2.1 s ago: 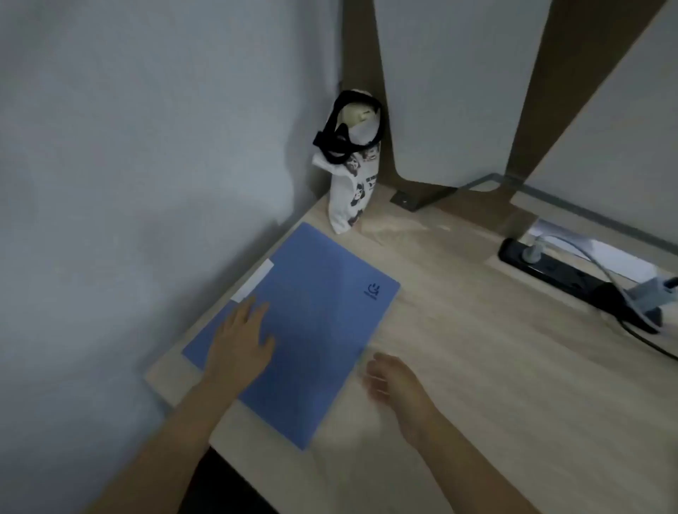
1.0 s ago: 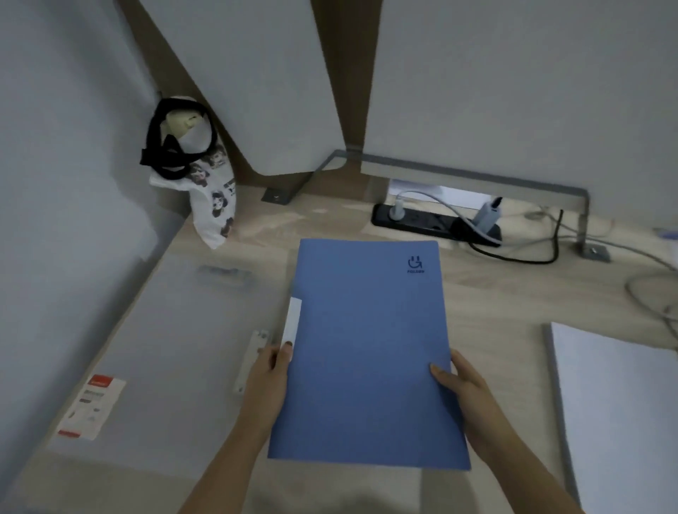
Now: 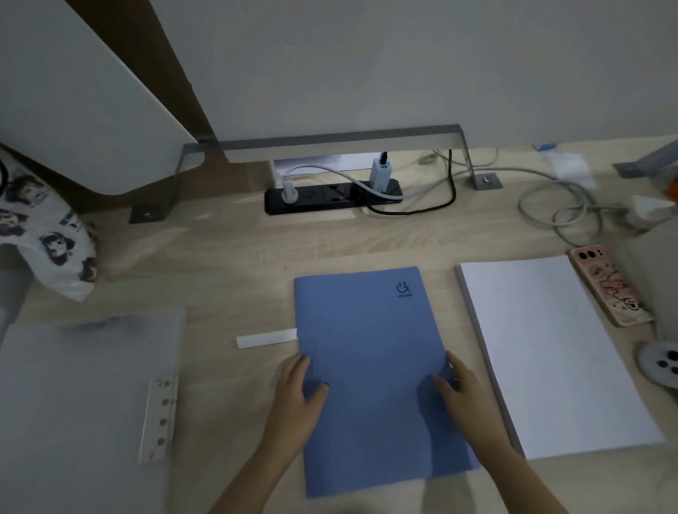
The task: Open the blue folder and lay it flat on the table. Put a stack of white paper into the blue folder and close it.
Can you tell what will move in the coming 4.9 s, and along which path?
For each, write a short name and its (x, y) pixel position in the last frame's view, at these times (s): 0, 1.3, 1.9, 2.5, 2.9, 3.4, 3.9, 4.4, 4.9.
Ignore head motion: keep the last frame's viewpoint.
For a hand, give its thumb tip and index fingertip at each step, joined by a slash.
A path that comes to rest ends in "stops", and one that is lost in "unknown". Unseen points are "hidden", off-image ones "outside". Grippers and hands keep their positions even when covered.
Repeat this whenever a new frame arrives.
blue folder: (373, 373) (307, 399) (313, 388) (321, 377) (327, 379) stops
sheaf of white paper: hidden hidden hidden hidden hidden hidden hidden (569, 348) (584, 348)
left hand: (327, 378)/(313, 350) (191, 396)/(189, 373) (303, 387)/(302, 372) (329, 389)/(311, 340) (335, 394)/(316, 342) (415, 352)/(413, 339) (507, 358)/(508, 354) (501, 350)/(510, 349) (529, 354)/(537, 339)
right hand: (434, 375)/(437, 347) (287, 437)/(312, 368) (300, 418)/(310, 415) (402, 419)/(433, 364) (405, 405)/(424, 379) (524, 369)/(515, 348) (525, 369)/(517, 341) (517, 351)/(515, 334) (535, 347)/(521, 335)

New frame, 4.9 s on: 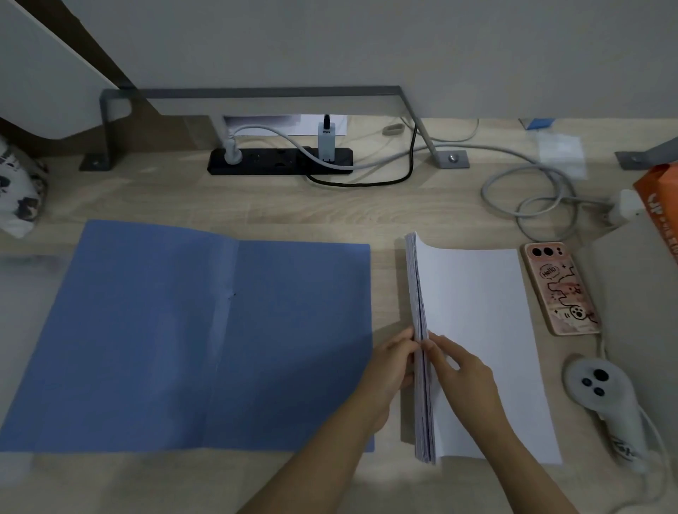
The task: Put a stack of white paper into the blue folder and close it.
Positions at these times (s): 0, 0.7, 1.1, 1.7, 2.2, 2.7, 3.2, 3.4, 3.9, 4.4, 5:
sheaf of white paper: (479, 350) (478, 350) (484, 351) (484, 352) (470, 351) (362, 334) (296, 331) stops
left hand: (416, 346)/(436, 333) (414, 349)/(422, 329) (410, 346)/(398, 318) (416, 351)/(408, 319) (411, 337)/(401, 316) (294, 317)/(301, 306) (217, 363)/(221, 346) (219, 372)/(225, 341) (220, 394)/(225, 361) (162, 433)/(184, 422) (163, 457)/(154, 430)
right hand: (426, 341)/(425, 327) (419, 341)/(422, 326) (440, 342)/(433, 347) (439, 343)/(433, 345) (443, 347)/(440, 331) (415, 346)/(407, 323) (339, 340)/(340, 322) (337, 338)/(338, 322) (339, 350)/(339, 332) (338, 347)/(340, 329) (334, 349)/(333, 330)

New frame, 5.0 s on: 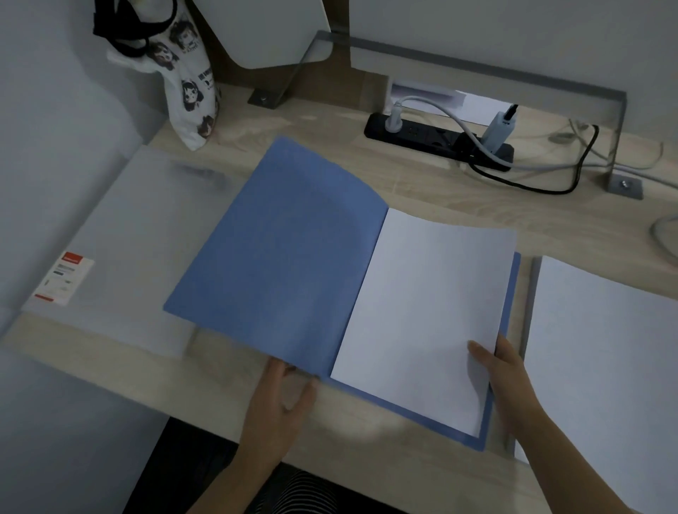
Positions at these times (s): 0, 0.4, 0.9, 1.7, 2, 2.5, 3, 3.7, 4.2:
blue folder: (356, 291) (448, 320) (441, 328) (420, 328) (409, 337) (408, 339) (422, 335) (443, 325) (433, 321)
white label strip: hidden (353, 239) (353, 239) (353, 239) (353, 239) (353, 239) (353, 239) (368, 228) (362, 249)
left hand: (318, 382)/(309, 356) (395, 416)/(387, 337) (368, 319)/(358, 331) (353, 325)/(346, 335) (339, 310)/(347, 310) (351, 298)/(347, 316) (353, 275)/(331, 270) (371, 253)/(356, 266) (367, 261)/(378, 267)
right hand: (470, 339)/(468, 320) (476, 355)/(482, 363) (483, 367)/(484, 362) (466, 334)/(463, 324) (454, 348)/(449, 331) (452, 349)/(449, 334) (461, 347)/(458, 333) (487, 339)/(478, 321) (480, 324)/(482, 311)

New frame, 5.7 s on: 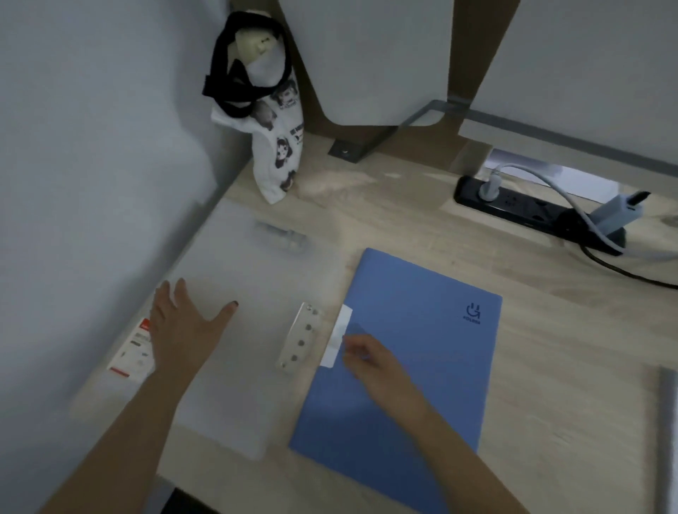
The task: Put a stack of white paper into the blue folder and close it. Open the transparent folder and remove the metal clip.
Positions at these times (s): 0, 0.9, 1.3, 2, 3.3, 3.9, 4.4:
blue folder: (405, 373) (405, 373) (396, 378) (359, 366) (362, 360) stops
transparent folder with metal clips: (233, 323) (374, 324) (534, 423) (526, 448) (454, 409) (446, 402) (448, 400)
left hand: (233, 305)/(178, 282) (257, 306)/(281, 316) (414, 392)/(402, 347) (438, 418)/(417, 363) (311, 324)/(320, 307) (280, 356)/(298, 354) (281, 361)/(287, 353)
right hand: (344, 353)/(339, 339) (448, 383)/(463, 324) (621, 493)/(646, 446) (629, 512)/(617, 484) (445, 431)/(470, 371) stops

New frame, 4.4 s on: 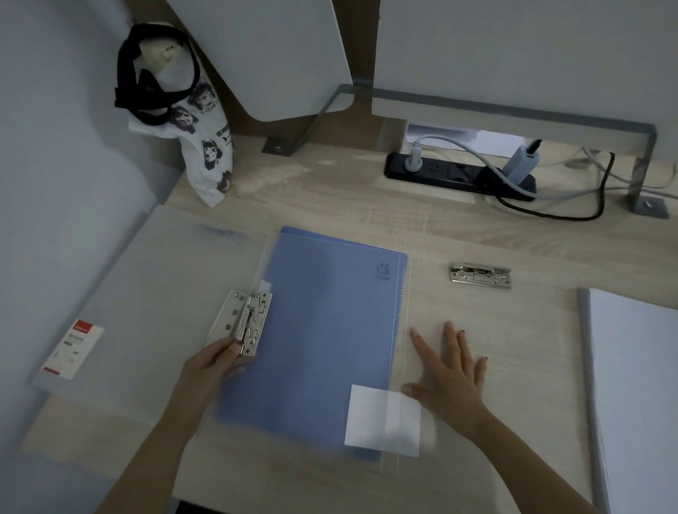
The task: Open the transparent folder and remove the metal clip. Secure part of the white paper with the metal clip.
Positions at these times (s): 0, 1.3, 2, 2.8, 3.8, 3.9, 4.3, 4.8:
left hand: (240, 349)/(246, 342) (397, 287)/(385, 276) (422, 301)/(414, 273) (421, 299)/(413, 275) (622, 385)/(632, 394) (620, 384)/(632, 393) (613, 383)/(622, 380) (641, 397)/(630, 374)
right hand: (401, 381)/(417, 322) (433, 333)/(445, 318) (460, 292)/(456, 266) (551, 284)/(556, 278) (639, 404)/(631, 377) (641, 403)/(632, 377) (633, 391)/(632, 373) (654, 394)/(642, 372)

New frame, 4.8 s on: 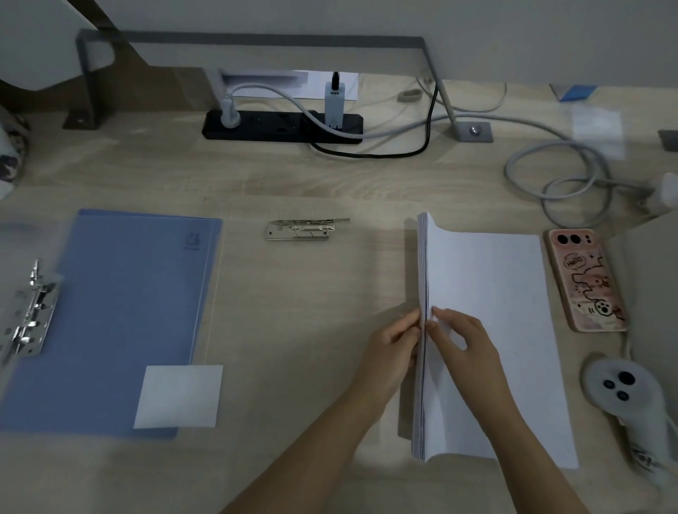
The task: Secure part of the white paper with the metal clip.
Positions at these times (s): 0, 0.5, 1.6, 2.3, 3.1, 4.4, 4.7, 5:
sheaf of white paper: (493, 341) (492, 340) (479, 341) (319, 347) (294, 334) stops
left hand: (416, 326)/(420, 305) (417, 329)/(420, 306) (420, 325)/(411, 313) (253, 333)/(239, 315) (225, 318)/(220, 331) (230, 329)/(221, 292) (257, 330)/(263, 294) (272, 334)/(263, 292)
right hand: (430, 321)/(432, 301) (426, 323)/(431, 302) (451, 322)/(443, 307) (372, 329)/(368, 318) (351, 317)/(343, 322) (346, 314)/(374, 308) (345, 309)/(361, 287) (345, 310)/(363, 290)

